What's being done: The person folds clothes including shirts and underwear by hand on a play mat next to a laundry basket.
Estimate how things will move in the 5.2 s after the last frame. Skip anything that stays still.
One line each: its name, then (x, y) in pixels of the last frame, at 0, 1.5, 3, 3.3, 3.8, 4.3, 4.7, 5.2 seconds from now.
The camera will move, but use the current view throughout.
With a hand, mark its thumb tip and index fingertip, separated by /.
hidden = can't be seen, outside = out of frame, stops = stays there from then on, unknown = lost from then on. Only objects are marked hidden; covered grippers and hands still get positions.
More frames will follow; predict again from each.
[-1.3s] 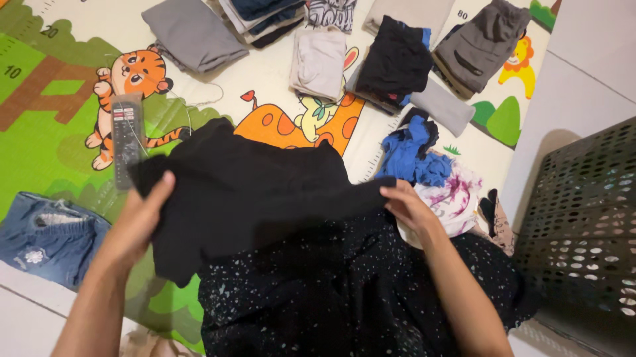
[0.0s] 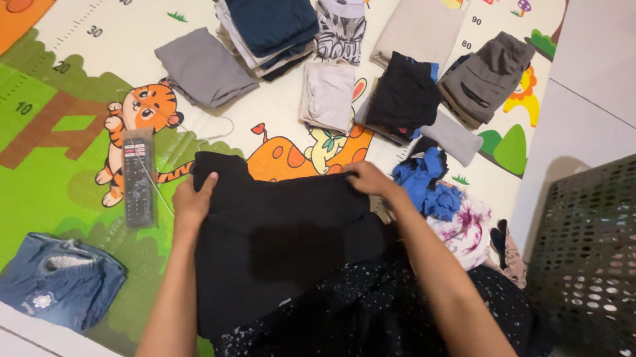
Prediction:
black dolphin-print T-shirt: (278, 233) (276, 253) (254, 276) (262, 283) (268, 268) (278, 278) (261, 283) (255, 266)
left hand: (215, 174)/(203, 179) (252, 334)/(252, 302) (288, 302)/(288, 278) (287, 340)/(294, 324) (306, 214)/(291, 212) (299, 217)/(288, 223) (250, 234)/(250, 225) (221, 252)/(220, 245)
right hand: (350, 179)/(343, 173) (375, 244)/(381, 244) (267, 323)/(262, 286) (316, 294)/(305, 263) (327, 269)/(335, 260) (326, 282)/(330, 275) (274, 295)/(264, 261) (276, 311)/(262, 271)

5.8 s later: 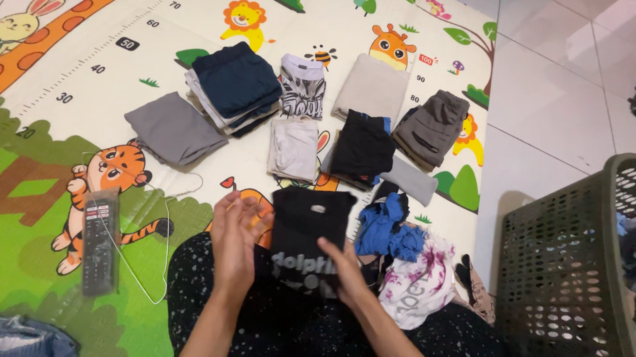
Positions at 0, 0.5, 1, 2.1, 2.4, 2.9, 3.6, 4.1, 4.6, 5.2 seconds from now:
black dolphin-print T-shirt: (310, 243) (315, 212) (327, 94) (308, 91) (302, 84) (304, 80) (312, 80) stops
blue printed T-shirt with black sleeves: (390, 228) (390, 228) (390, 228) (390, 228) (390, 228) (390, 228) (390, 228) (393, 213) (388, 225) (396, 255)
left hand: (239, 206)/(247, 200) (308, 219)/(295, 190) (287, 163)/(298, 166) (309, 191)/(314, 196) (311, 192)/(314, 198) (308, 190)/(311, 195) (326, 219)/(327, 220) (323, 242)/(324, 241) (345, 224)/(335, 200) (325, 239)/(325, 217)
right hand: (320, 242)/(327, 224) (332, 221)/(329, 215) (342, 111)/(338, 110) (320, 108)/(320, 94) (309, 89)/(324, 69) (292, 109)/(298, 86) (343, 204)/(345, 200) (376, 228)/(405, 219) (432, 243)/(433, 209) (508, 289)/(532, 255)

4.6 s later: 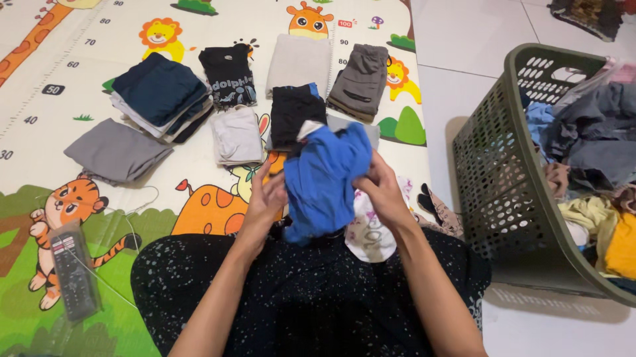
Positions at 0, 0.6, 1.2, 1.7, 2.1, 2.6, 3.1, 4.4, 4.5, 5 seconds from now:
blue printed T-shirt with black sleeves: (324, 180) (323, 202) (311, 212) (300, 211) (300, 211) (322, 223) (332, 211) (318, 156) (313, 151) (333, 169)
left hand: (277, 187)/(271, 171) (243, 196)/(246, 180) (244, 178)/(229, 179) (334, 274)/(328, 258) (318, 226)/(315, 227) (393, 268)/(390, 265) (387, 242)/(384, 233) (320, 259)/(324, 253) (325, 252)/(331, 249) (320, 149)/(305, 135)
right hand: (355, 182)/(350, 153) (408, 196)/(427, 165) (368, 163)/(376, 148) (353, 206)/(353, 198) (346, 218)/(343, 215) (309, 228)/(302, 231) (304, 210)/(300, 216) (410, 94)/(330, 68) (384, 126)/(324, 89) (353, 154)/(365, 141)

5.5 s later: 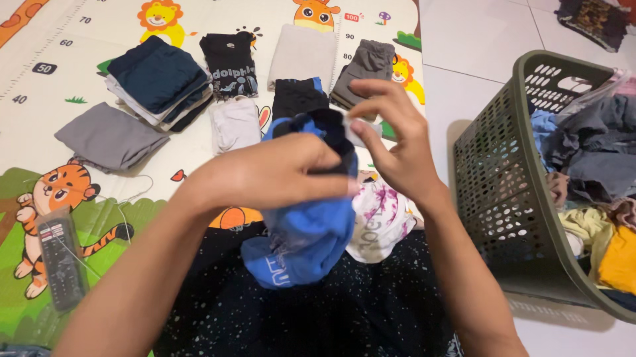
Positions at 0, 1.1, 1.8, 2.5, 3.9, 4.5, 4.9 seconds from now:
blue printed T-shirt with black sleeves: (306, 203) (350, 205) (367, 178) (293, 195) (316, 191) (395, 175) (403, 181)
left hand: (347, 189)/(312, 199) (384, 210)/(360, 185) (273, 195)/(224, 218) (350, 169)/(333, 164) (312, 156)/(326, 171) (334, 225)/(329, 215) (371, 245)/(353, 218)
right hand: (355, 127)/(359, 121) (347, 182)/(336, 165) (534, 101)/(509, 108) (319, 183)/(312, 173) (357, 140)/(352, 131) (483, 93)/(479, 113) (489, 111)/(491, 110)

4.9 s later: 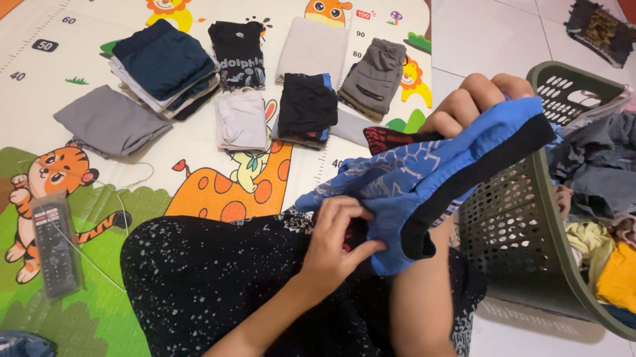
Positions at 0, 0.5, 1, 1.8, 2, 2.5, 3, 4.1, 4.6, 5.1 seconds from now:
blue printed T-shirt with black sleeves: (417, 183) (413, 179) (329, 134) (205, 241) (202, 254) (198, 251) (215, 254) (212, 255) (228, 282) (220, 282)
left hand: (382, 246)/(365, 218) (307, 183)/(301, 182) (208, 17)/(212, 17) (76, 211)/(79, 201) (80, 283)/(81, 265) outside/(170, 349) outside (96, 276)/(111, 271) outside (115, 252)/(122, 254)
right hand: (518, 117)/(522, 117) (561, 112)/(562, 98) (459, 111)/(478, 120) (174, 335)/(172, 315) outside (308, 249)/(327, 255) (350, 231)/(346, 233) (304, 217)/(299, 215) (312, 232)/(306, 233) (257, 205)/(243, 199)

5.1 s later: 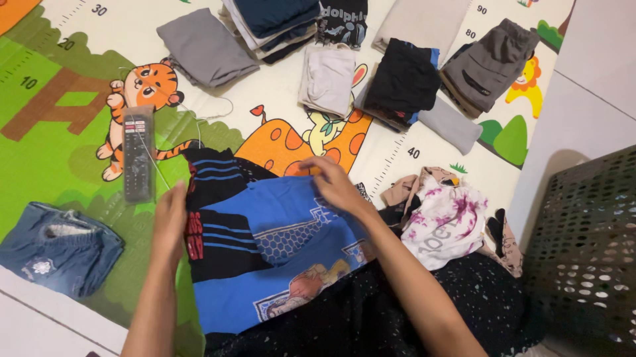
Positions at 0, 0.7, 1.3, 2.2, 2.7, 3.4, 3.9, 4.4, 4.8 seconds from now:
blue printed T-shirt with black sleeves: (270, 243) (274, 228) (282, 245) (287, 252) (281, 249) (315, 207) (264, 241) stops
left hand: (183, 185)/(187, 187) (193, 221)/(202, 205) (222, 281)/(214, 278) (221, 272)/(214, 274) (246, 273)/(247, 248) (301, 215)/(306, 179) (291, 243)/(280, 211) (247, 295)/(251, 290) (225, 234)/(224, 204)
right hand: (319, 176)/(306, 166) (346, 175)/(347, 167) (362, 226)/(364, 220) (262, 269)/(270, 261) (363, 240)/(360, 237) (380, 179)/(367, 169) (270, 265)/(237, 252) (245, 289)/(227, 246) (256, 289)/(243, 239)

